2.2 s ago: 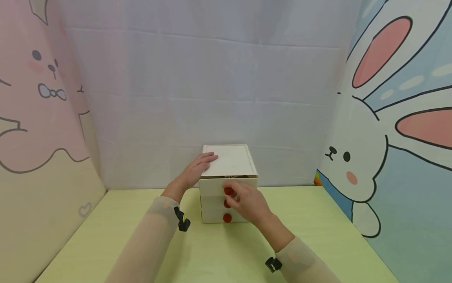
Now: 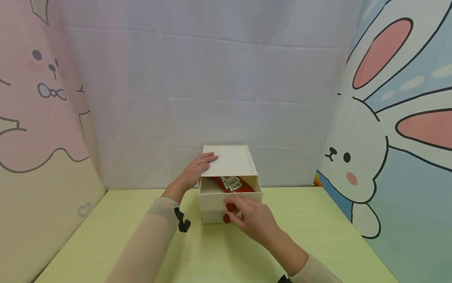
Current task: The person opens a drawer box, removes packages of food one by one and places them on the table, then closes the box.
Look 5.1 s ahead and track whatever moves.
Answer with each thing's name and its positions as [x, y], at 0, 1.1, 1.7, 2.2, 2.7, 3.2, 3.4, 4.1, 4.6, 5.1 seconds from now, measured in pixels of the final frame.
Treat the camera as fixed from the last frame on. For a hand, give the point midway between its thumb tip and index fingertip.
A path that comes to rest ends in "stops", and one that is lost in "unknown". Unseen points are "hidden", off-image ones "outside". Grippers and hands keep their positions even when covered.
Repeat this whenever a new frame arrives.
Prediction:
white drawer with red knob: [230, 201] [231, 207] [231, 209] [231, 213] [233, 216] [232, 220] [233, 223] stops
red Heinz ketchup pouch: [232, 184] [232, 184] [232, 184] [232, 184] [232, 184] [232, 184] [232, 184] [232, 184] [232, 184] [231, 196]
right hand: [226, 209] [226, 215] [227, 219] [229, 223] [229, 227] [229, 233] [229, 235] [230, 235] [229, 194] [224, 197]

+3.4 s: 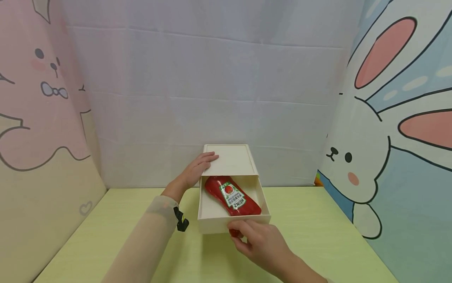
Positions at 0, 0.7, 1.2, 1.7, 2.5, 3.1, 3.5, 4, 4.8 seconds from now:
red Heinz ketchup pouch: [232, 196] [232, 196] [232, 196] [232, 196] [229, 194] [229, 188] [235, 190] [243, 185] [286, 157]
right hand: [230, 235] [230, 235] [230, 194] [224, 197] [223, 193] [224, 191] [229, 194] [243, 189] [289, 158]

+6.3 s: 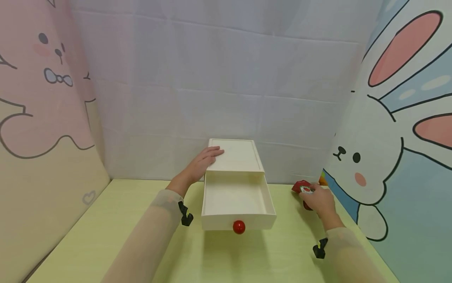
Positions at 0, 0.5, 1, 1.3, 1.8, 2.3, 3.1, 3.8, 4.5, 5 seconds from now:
red Heinz ketchup pouch: [305, 191] [298, 195] stops
right hand: [305, 190] [299, 194] [297, 196] [295, 186] [279, 176] [263, 186] [241, 225] [234, 233] [233, 229] [232, 224]

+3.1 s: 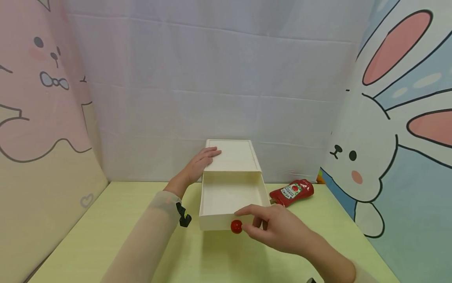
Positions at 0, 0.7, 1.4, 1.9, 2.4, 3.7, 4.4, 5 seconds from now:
white drawer with red knob: [236, 222] [236, 222] [235, 220] [234, 216] [233, 209] [232, 190] [232, 185] [231, 182]
right hand: [239, 224] [233, 233] [231, 228] [230, 223] [230, 216] [228, 196] [227, 190] [227, 186]

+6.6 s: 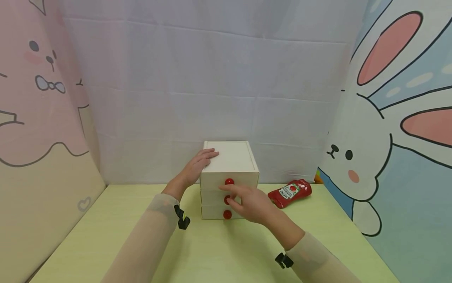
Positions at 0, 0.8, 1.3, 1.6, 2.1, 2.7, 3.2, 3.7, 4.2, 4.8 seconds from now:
white drawer with red knob: [228, 199] [228, 199] [228, 199] [228, 199] [228, 199] [228, 201] [228, 205] [228, 207] [229, 208] [229, 211]
right hand: [222, 195] [226, 203] [224, 203] [224, 203] [224, 203] [224, 207] [224, 211] [225, 213] [225, 214] [225, 218]

